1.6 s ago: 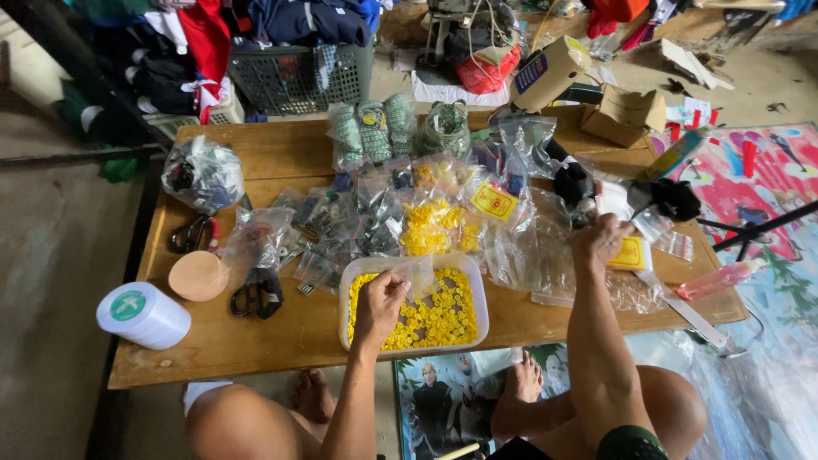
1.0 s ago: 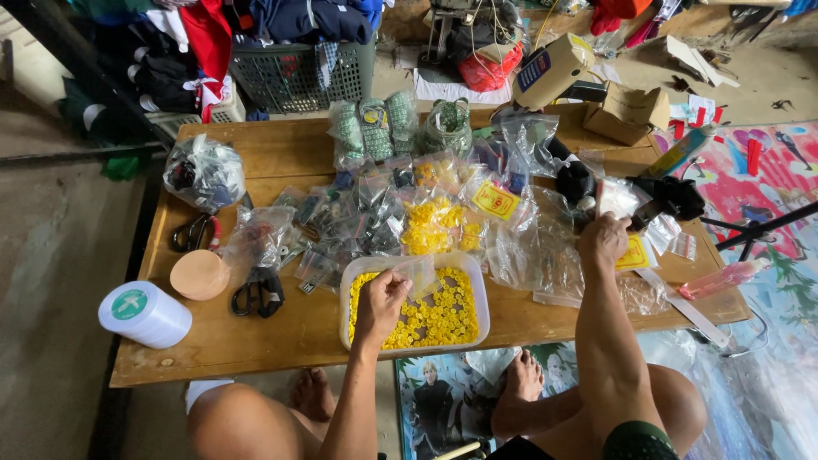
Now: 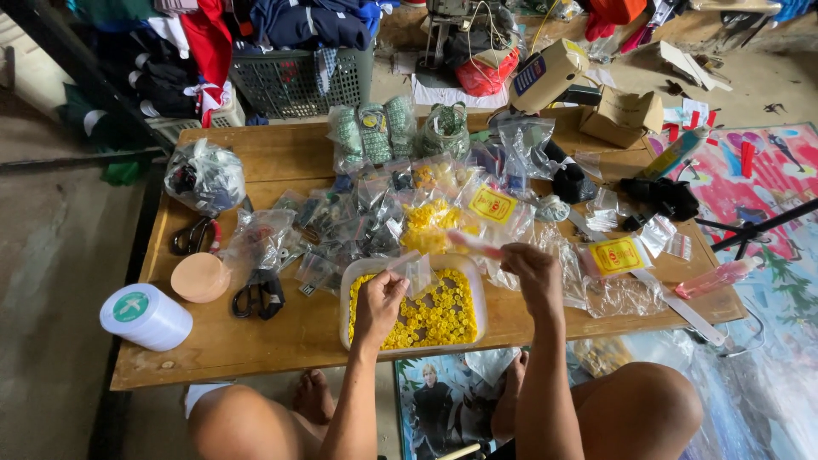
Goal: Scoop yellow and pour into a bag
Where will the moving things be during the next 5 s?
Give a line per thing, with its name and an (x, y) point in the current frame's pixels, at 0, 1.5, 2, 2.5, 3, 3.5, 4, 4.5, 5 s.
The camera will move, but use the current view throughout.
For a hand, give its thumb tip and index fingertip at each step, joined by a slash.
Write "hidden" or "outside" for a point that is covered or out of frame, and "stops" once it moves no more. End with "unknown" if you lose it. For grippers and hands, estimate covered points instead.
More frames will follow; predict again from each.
small clear zip bag: (412, 271) (413, 275) (411, 275) (404, 269) (406, 271) (411, 278) (411, 291) (400, 288) (402, 297)
pack of small zip bags with yellow label: (478, 245) (501, 250) (495, 258) (501, 275) (492, 271) (498, 275) stops
left hand: (405, 281)/(410, 291) (402, 282)/(408, 292) (401, 282)/(411, 291) (399, 277)/(404, 288) (402, 280)/(406, 287) (404, 277)/(411, 289) (406, 278)/(414, 279) (383, 272)/(390, 268) (405, 278)/(400, 279)
right hand: (507, 254)/(504, 249) (498, 253)/(510, 229) (483, 238)/(495, 226) (497, 242)/(501, 242) (498, 233)/(495, 242) (467, 241)/(467, 232) (412, 278)/(413, 275) (423, 291)/(427, 287) (514, 249)/(518, 246)

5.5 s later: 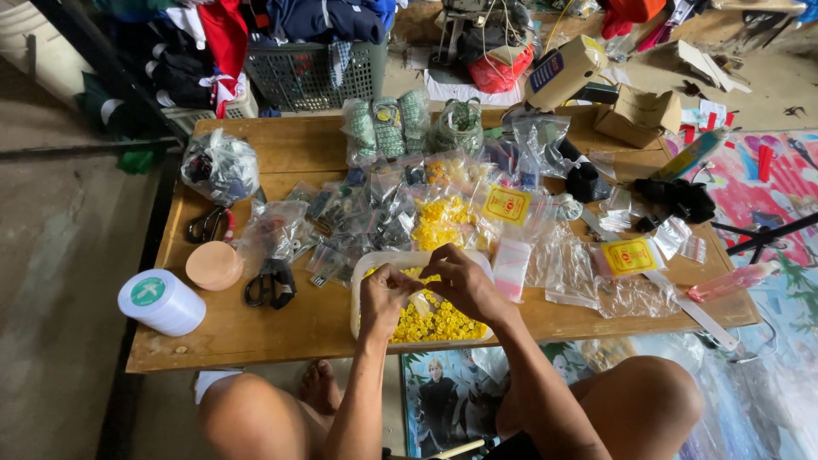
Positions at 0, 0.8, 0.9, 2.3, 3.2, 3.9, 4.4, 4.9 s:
small clear zip bag: (419, 299) (424, 301) (422, 300) (418, 288) (421, 291) (415, 294) (406, 288) (380, 271)
left hand: (432, 282)/(415, 284) (435, 285)/(430, 288) (431, 283)/(424, 289) (441, 294)/(426, 268) (451, 298)/(427, 284) (433, 287)/(425, 271) (428, 285)/(420, 278) (400, 281)/(379, 259)
right hand: (427, 284)/(418, 275) (433, 285)/(431, 280) (429, 290)/(430, 285) (424, 289)/(422, 286) (418, 299)/(421, 292) (416, 285)/(415, 282) (411, 277)/(405, 275) (381, 341)/(377, 322)

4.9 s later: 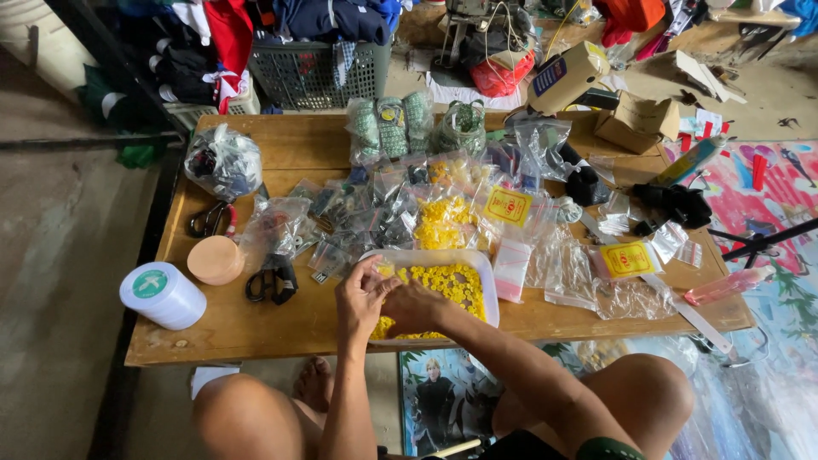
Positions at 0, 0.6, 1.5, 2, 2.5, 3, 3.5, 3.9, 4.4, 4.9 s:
small clear zip bag: (382, 271) (401, 279) (416, 291) (416, 294) (409, 286) (405, 283) (414, 290) (409, 288) (395, 281) (408, 287)
left hand: (402, 281)/(382, 259) (418, 288)/(403, 267) (424, 302)/(418, 282) (426, 304)/(421, 286) (419, 291)/(409, 275) (417, 293)/(407, 275) (422, 299)/(416, 285) (419, 296)/(411, 279) (409, 284)/(395, 269) (418, 293)/(409, 278)
right hand: (382, 340)/(378, 322) (422, 338)/(410, 300) (433, 282)/(431, 271) (423, 283)/(418, 278) (436, 291)/(440, 280) (427, 314)/(428, 314) (425, 276)/(422, 270) (428, 272)/(422, 269) (408, 343)/(407, 318) (427, 303)/(429, 301)

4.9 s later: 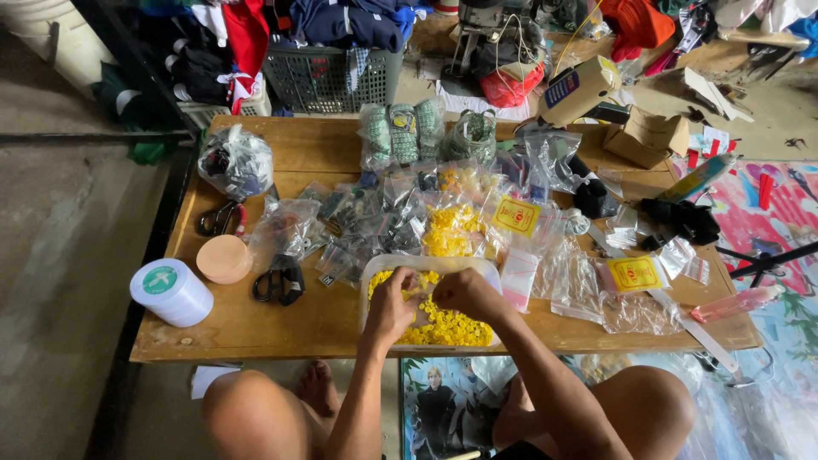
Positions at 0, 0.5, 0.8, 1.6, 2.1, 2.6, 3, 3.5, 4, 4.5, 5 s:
small clear zip bag: (417, 289) (419, 294) (421, 291) (420, 296) (415, 293) (410, 283) (422, 290) (421, 296) (427, 279) stops
left hand: (426, 295)/(418, 280) (433, 298)/(425, 282) (432, 298)/(423, 280) (437, 304)/(425, 292) (436, 292)/(430, 289) (429, 285)/(418, 269) (438, 302)/(430, 277) (439, 307)/(435, 285) (433, 274)/(429, 271) (429, 279)/(428, 278) (434, 268)/(432, 273)
right hand: (434, 306)/(437, 303) (426, 276)/(424, 268) (434, 278)/(423, 275) (421, 297)/(424, 295) (425, 281)/(420, 278) (433, 339)/(429, 326) (446, 298)/(444, 294) (424, 290)/(424, 287) (438, 280)/(435, 274) (433, 277)/(435, 262) (437, 272)/(439, 264)

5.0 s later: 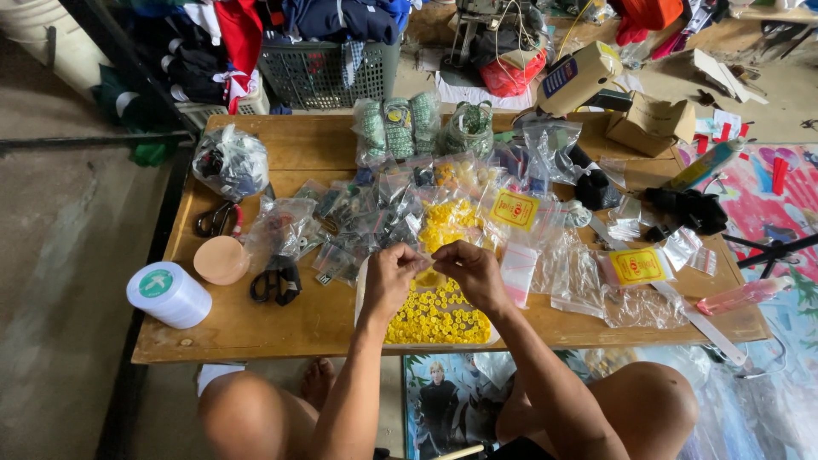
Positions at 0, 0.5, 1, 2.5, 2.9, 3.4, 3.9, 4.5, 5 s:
small clear zip bag: (428, 272) (436, 217) hidden hidden hidden hidden hidden hidden hidden
pack of small zip bags with yellow label: (516, 275) (516, 275) (516, 275) (516, 275) (535, 268) (521, 285) (526, 288) (465, 220) (442, 227)
clear plastic packet with yellow label: (514, 210) (508, 206) (534, 205) (600, 220) stops
left hand: (430, 263)/(427, 268) (433, 202)/(435, 205) (419, 201)/(417, 194) (423, 243)/(420, 242) (424, 242)/(420, 242) (424, 242)/(419, 242) (423, 242)/(418, 242) (453, 230)/(451, 240) (409, 230)/(418, 242)
right hand: (433, 267)/(434, 259) (507, 222)/(514, 194) (545, 198)/(540, 192) (494, 243)/(501, 217) (504, 253)/(507, 234) (509, 218)/(503, 211) (495, 278)/(500, 256) (483, 208)/(490, 205) (468, 213)/(468, 220)

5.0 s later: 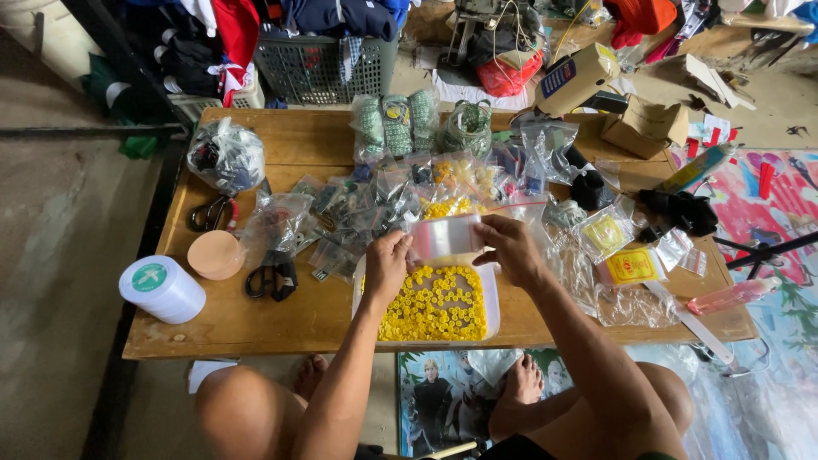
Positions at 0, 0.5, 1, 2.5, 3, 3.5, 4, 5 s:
pack of small zip bags with yellow label: (446, 238) (459, 254) (443, 252) (454, 250) (460, 247) (444, 251) (430, 243) (449, 260)
left hand: (411, 239)/(421, 251) (475, 276)/(459, 225) (469, 272)/(437, 218) (410, 257)/(409, 256) (439, 254)/(440, 249) (429, 261)/(427, 249) (400, 263)/(402, 258) (420, 256)/(418, 250)
right hand: (472, 223)/(471, 229) (450, 247)/(462, 243) (452, 258)/(459, 257) (461, 272)/(452, 224) (465, 250)/(471, 206) (476, 262)/(483, 255) (514, 223)/(523, 231) (471, 236)/(467, 237)

